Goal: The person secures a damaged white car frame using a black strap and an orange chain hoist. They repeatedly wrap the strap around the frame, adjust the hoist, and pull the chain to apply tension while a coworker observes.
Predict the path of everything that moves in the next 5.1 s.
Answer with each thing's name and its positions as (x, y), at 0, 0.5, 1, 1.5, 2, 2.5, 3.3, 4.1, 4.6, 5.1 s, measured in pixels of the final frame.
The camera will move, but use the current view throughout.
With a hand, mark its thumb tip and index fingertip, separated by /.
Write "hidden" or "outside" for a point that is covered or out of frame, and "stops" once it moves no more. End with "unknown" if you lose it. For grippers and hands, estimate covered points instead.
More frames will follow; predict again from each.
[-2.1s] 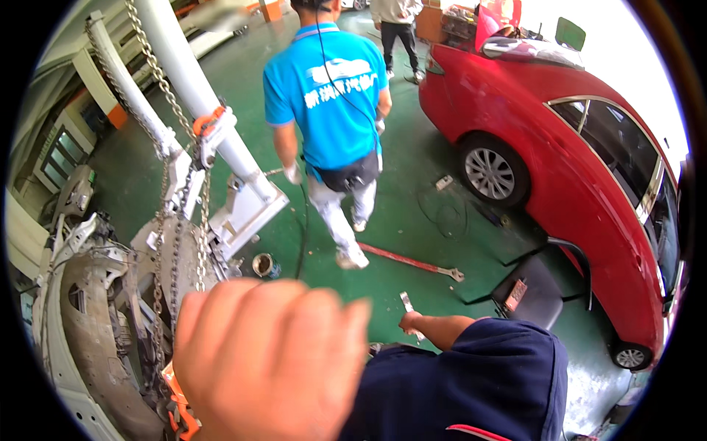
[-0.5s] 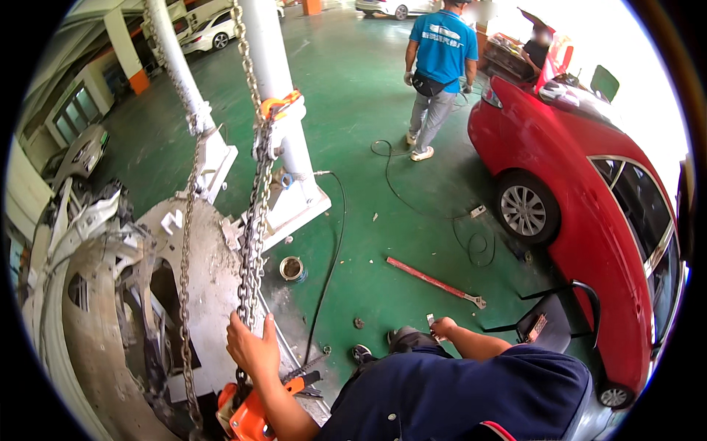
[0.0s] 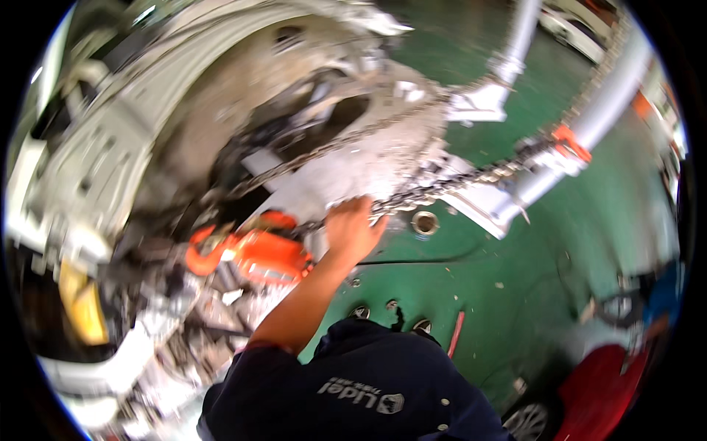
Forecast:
orange lever chain hoist: (265, 256) (266, 257) (265, 244) (269, 252) (246, 242) (271, 242) (273, 253) (272, 256) (272, 252) (272, 250)
dark steel hoist chain: (442, 187) (442, 171) (440, 166) (412, 173) (412, 173) (412, 173) (408, 200) (397, 212) (403, 212) (405, 217)
left hand: (381, 218)/(365, 207) (355, 208)/(341, 203) (355, 202)/(344, 199) (367, 233)/(350, 217) (312, 269)/(296, 271) (330, 269)/(318, 260) (373, 234)/(359, 226) (373, 218)/(367, 212) (382, 222)/(377, 216) (381, 234)/(369, 221)
right hand: (439, 366)/(436, 369) (487, 333)/(486, 335) (472, 351)/(469, 354) (505, 316)/(506, 318) (479, 345)/(480, 348) (477, 340)/(475, 346) (382, 213)/(385, 208) (383, 212)/(368, 217) (425, 199)/(425, 197) (404, 218)/(374, 214)

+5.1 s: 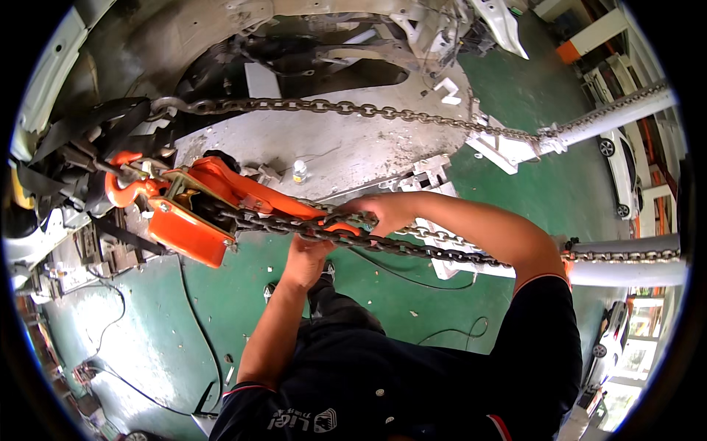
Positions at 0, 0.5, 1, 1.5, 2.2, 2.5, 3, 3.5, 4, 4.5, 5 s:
orange lever chain hoist: (199, 215) (194, 221) (194, 220) (201, 208) (186, 212) (162, 241) (178, 233) (167, 292) (104, 346) (150, 254) (188, 168)
dark steel hoist chain: (370, 243) (361, 240) (369, 240) (346, 225) (365, 221) (400, 247) (400, 247) (400, 247) (400, 247) (400, 247) (372, 193)
left hand: (334, 244)/(329, 222) (328, 252)/(321, 230) (335, 245)/(328, 225) (342, 232)/(341, 194) (303, 239)/(296, 212) (177, 221)/(201, 202) (189, 198)/(237, 189) (196, 256)/(218, 257) (190, 322)/(189, 319) (192, 310)/(210, 298) (174, 339)/(183, 323)
right hand: (369, 244)/(339, 215) (365, 244)/(363, 232) (382, 242)/(390, 259) (402, 240)/(394, 247) (407, 186)/(415, 179) (405, 274)/(429, 249) (261, 366)/(288, 349) (250, 366)/(276, 339) (274, 388)/(294, 361) (185, 376)/(216, 360) (258, 219)/(282, 195)

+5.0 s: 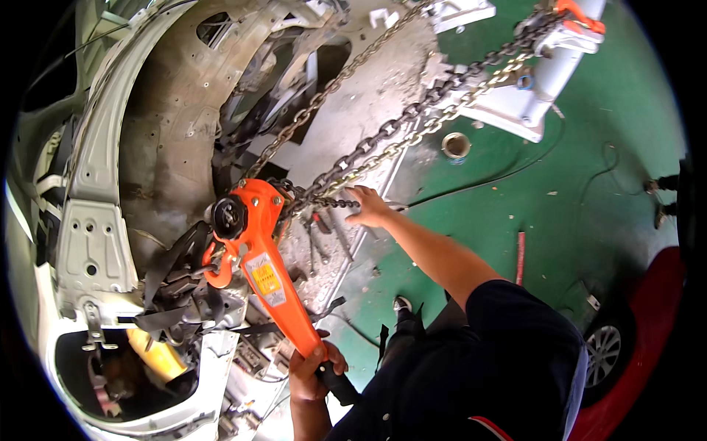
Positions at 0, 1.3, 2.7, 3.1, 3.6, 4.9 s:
orange lever chain hoist: (252, 226) (250, 230) (247, 241) (236, 268) (262, 221) (268, 216)
dark steel hoist chain: (392, 125) (413, 123) (378, 145) stops
left hand: (316, 349)/(324, 335) (325, 346)/(328, 334) (381, 339)/(376, 330) (390, 380)/(391, 378) (376, 276)/(381, 283) (333, 256)/(329, 249)
right hand: (349, 225)/(350, 194) (368, 119)/(365, 105) (377, 348)/(365, 341) (347, 364)/(346, 359) (374, 364)/(370, 348) (368, 368)/(372, 344)

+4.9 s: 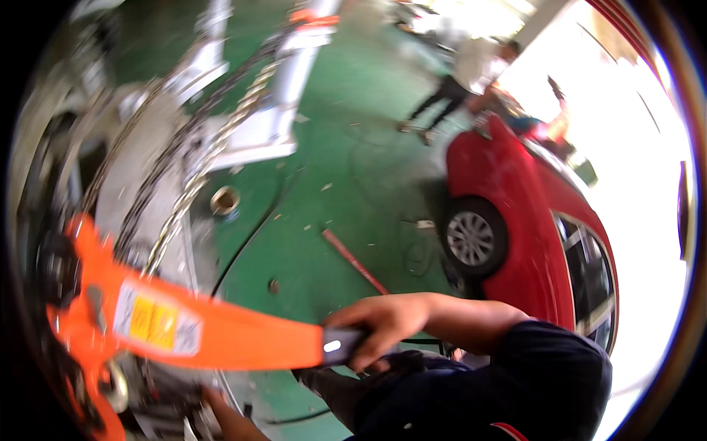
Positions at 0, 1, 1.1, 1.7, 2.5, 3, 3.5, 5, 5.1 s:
orange lever chain hoist: (94, 298) (86, 281) (87, 291) (85, 297) (89, 274) (90, 290) (92, 282) (80, 296) (79, 298)
left hand: (199, 378)/(190, 376) outside outside outside unknown
right hand: (357, 370)/(326, 356) (247, 121)/(236, 97) (239, 120)/(233, 96) (317, 402)/(317, 365) (271, 172)/(271, 151) (298, 243)/(301, 225) (298, 239)/(297, 220) (299, 245)/(295, 224) (299, 247)/(294, 224)

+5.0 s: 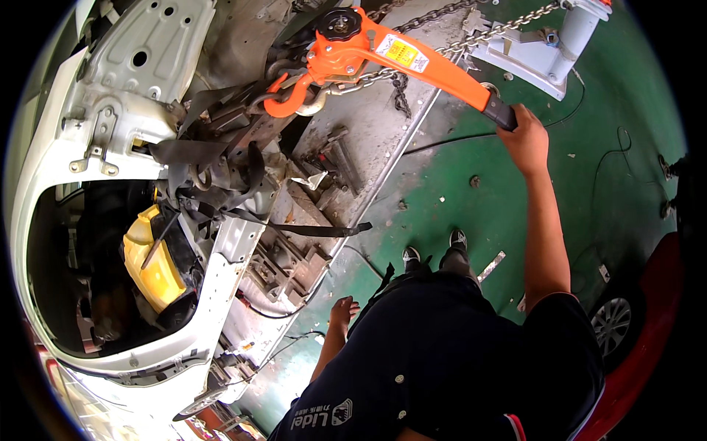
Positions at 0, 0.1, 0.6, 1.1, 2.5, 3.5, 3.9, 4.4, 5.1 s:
black strap: (204, 176) (204, 176) (204, 176) (203, 172) (212, 165) (210, 179) (191, 177) (194, 170) (203, 151)
left hand: (349, 298)/(353, 300) (346, 298)/(350, 300) (324, 294)/(329, 293) (183, 169)/(177, 174) (198, 159)/(168, 150) (208, 211)/(189, 213) (197, 188)/(181, 186) (190, 190)/(180, 185) (201, 156)/(183, 156)
right hand: (505, 125)/(512, 112) (504, 126)/(511, 110) (503, 126)/(510, 108) (503, 126)/(510, 110) (502, 127)/(507, 109) (526, 52)/(531, 42) (432, 147)/(431, 139) (481, 250)/(480, 252) (480, 219)/(479, 217)

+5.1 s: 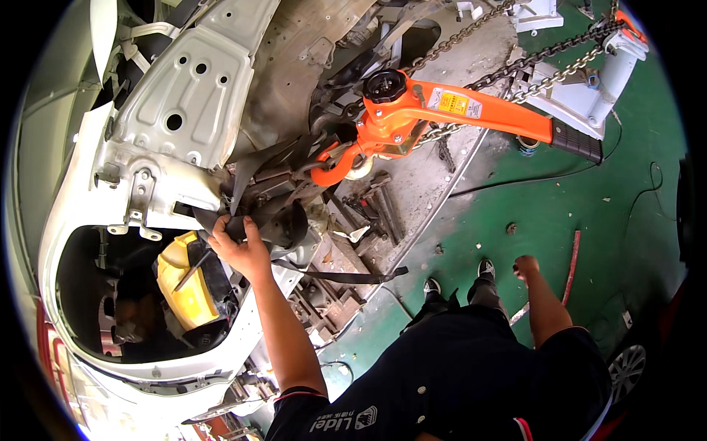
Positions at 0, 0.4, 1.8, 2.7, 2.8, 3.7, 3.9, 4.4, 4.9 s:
black strap: (249, 220) (244, 220) (244, 229) (243, 225) (245, 215) (260, 237) (272, 232) (301, 215) (270, 250)
left hand: (246, 220)/(227, 218) (243, 219)/(230, 220) (236, 229)/(224, 226) (244, 227)/(231, 223) (246, 226)/(233, 222) (248, 268)/(237, 261) (253, 260)/(251, 253) (281, 285)/(282, 270) (281, 297)/(295, 300)
right hand: (513, 272)/(512, 270) (519, 282)/(518, 285) (504, 278)/(504, 287) (508, 275)/(508, 280) (510, 278)/(510, 281) (347, 259)/(346, 252) (286, 266)/(294, 259) (373, 334)/(388, 333) (351, 329)/(364, 317)

